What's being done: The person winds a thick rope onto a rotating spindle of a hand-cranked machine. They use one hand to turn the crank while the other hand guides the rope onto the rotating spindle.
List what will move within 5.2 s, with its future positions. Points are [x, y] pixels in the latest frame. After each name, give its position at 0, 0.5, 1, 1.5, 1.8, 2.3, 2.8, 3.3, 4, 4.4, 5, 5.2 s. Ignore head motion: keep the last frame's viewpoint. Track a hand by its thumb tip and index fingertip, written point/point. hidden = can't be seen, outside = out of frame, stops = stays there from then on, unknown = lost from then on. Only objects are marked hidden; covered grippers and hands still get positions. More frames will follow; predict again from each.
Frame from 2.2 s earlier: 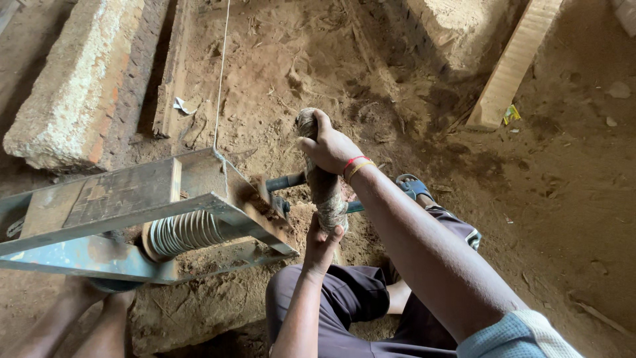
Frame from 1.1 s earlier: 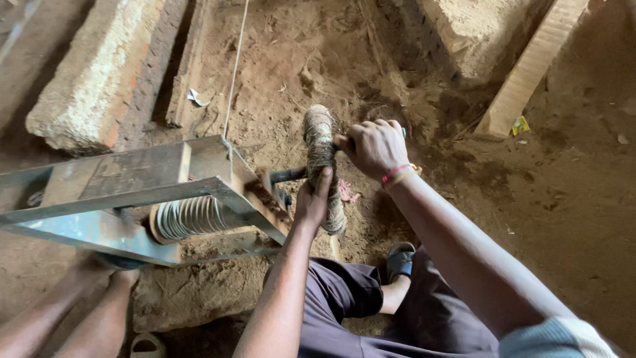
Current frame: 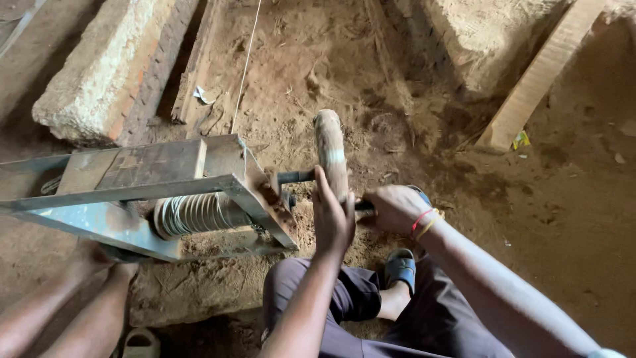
twine-wrapped crank wheel with handle: [333, 174] [331, 182] [333, 174] [336, 174] [341, 187] [336, 172] [338, 178] [336, 174] [337, 170] [342, 174] [337, 164] [338, 176]
left hand: [350, 192]/[315, 170] [324, 192]/[304, 157] [262, 145]/[242, 142] [265, 143]/[243, 144] [267, 147]/[244, 147] [266, 143]/[244, 146] [260, 141]/[241, 145] [263, 141]/[240, 144] [267, 140]/[243, 141] [260, 133]/[240, 135] [266, 136]/[244, 136] [260, 141]/[239, 142]
right hand: [365, 224]/[375, 211] [343, 120]/[356, 116] [366, 231]/[372, 228] [356, 114]/[363, 113] [359, 202]/[363, 197] [363, 123]/[367, 118] [358, 211]/[364, 205] [363, 135]/[373, 131] [369, 158]/[375, 150] [356, 141]/[366, 143] [370, 175]/[376, 159] [352, 110]/[360, 112]

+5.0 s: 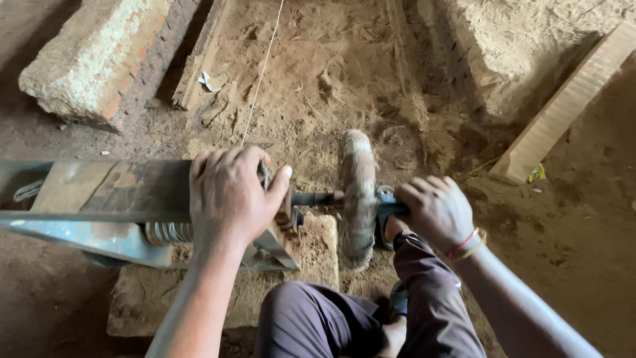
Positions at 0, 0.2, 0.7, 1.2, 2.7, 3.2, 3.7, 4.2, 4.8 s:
right hand: [393, 217]/[403, 199] [376, 135]/[384, 138] [372, 256]/[378, 249] [383, 151]/[395, 140] [398, 242]/[409, 233] [372, 172]/[376, 173] [396, 235]/[405, 224] [373, 176]/[378, 175] [388, 179]/[406, 177]

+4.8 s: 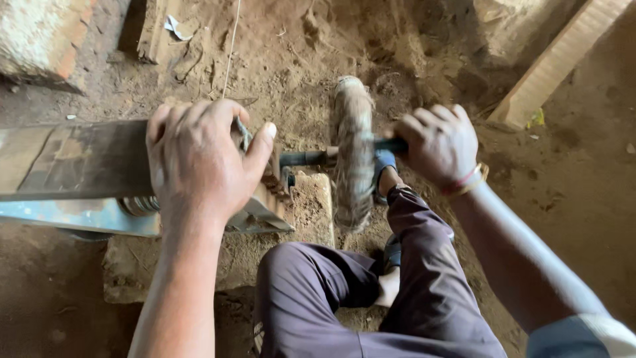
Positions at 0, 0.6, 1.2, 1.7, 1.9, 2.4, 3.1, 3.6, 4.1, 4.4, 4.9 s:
left hand: [268, 129]/[240, 127] [269, 125]/[239, 126] [264, 130]/[233, 122] [265, 111]/[240, 116] [270, 112]/[243, 111] [267, 122]/[234, 117] [274, 117]/[242, 113] [268, 123]/[236, 120] [272, 118]/[242, 115] [269, 119]/[238, 116] [267, 114]/[241, 109]
right hand: [386, 137]/[406, 135] [382, 227]/[386, 217] [369, 96]/[381, 89] [382, 219]/[387, 207] [390, 207]/[400, 192] [366, 121]/[372, 117] [393, 148]/[406, 145] [373, 191]/[378, 190] [392, 119]/[403, 111] [369, 117]/[376, 115] [396, 207]/[398, 196]

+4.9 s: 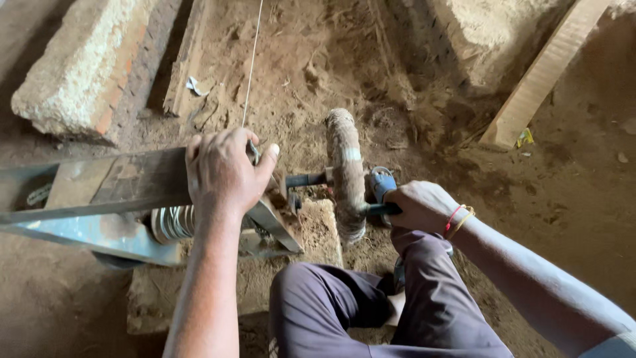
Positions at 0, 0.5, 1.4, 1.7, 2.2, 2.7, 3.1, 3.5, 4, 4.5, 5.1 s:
twine-wrapped crank wheel with handle: [347, 176] [348, 185] [348, 171] [347, 190] [349, 172] [356, 177] [351, 169] [348, 172] [349, 168] [351, 170] [348, 176]
right hand: [390, 221]/[392, 211] [364, 135]/[367, 132] [381, 136]/[390, 130] [363, 170]/[373, 161] [386, 164]/[388, 150] [357, 159]/[367, 158] [384, 201]/[396, 191] [362, 122]/[365, 117] [379, 238]/[397, 227] [381, 103]/[397, 108] [367, 213]/[376, 214]

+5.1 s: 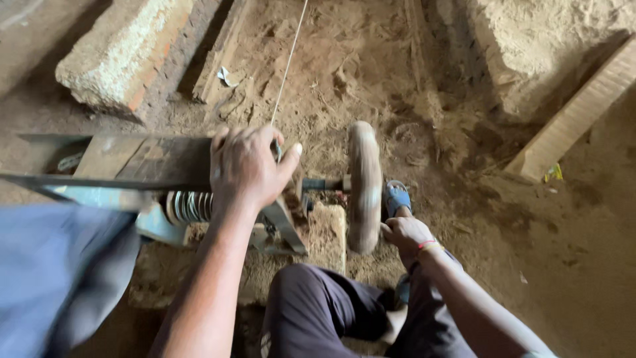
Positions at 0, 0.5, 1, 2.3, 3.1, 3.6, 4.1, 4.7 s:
left hand: [298, 145]/[277, 145] [306, 145]/[282, 141] [300, 147]/[279, 144] [302, 143]/[280, 140] [303, 143]/[279, 138] [299, 138]/[277, 137] [305, 138]/[281, 136] [304, 132]/[282, 136]
right hand: [379, 228]/[388, 230] [405, 171]/[411, 163] [380, 178]/[388, 173] [389, 194]/[392, 191] [396, 126]/[408, 117] [387, 225]/[392, 217] [402, 138]/[407, 130] [381, 221]/[384, 217]

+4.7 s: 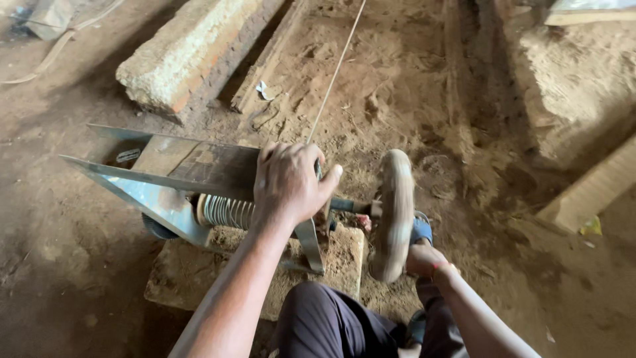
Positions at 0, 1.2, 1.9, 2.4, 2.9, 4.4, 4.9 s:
twine-wrapped crank wheel with handle: [394, 216] [388, 210] [392, 218] [384, 215] [393, 211] [389, 212] [393, 203]
left hand: [338, 166]/[316, 167] [333, 161]/[313, 164] [337, 171]/[314, 160] [332, 160]/[312, 162] [340, 162]/[317, 161] [338, 162]/[317, 155] [337, 155]/[316, 153]
right hand: [399, 258]/[402, 253] [401, 268]/[408, 259] [423, 160]/[434, 149] [399, 248]/[404, 241] [432, 212]/[433, 201] [411, 173]/[420, 170] [415, 275]/[422, 265]

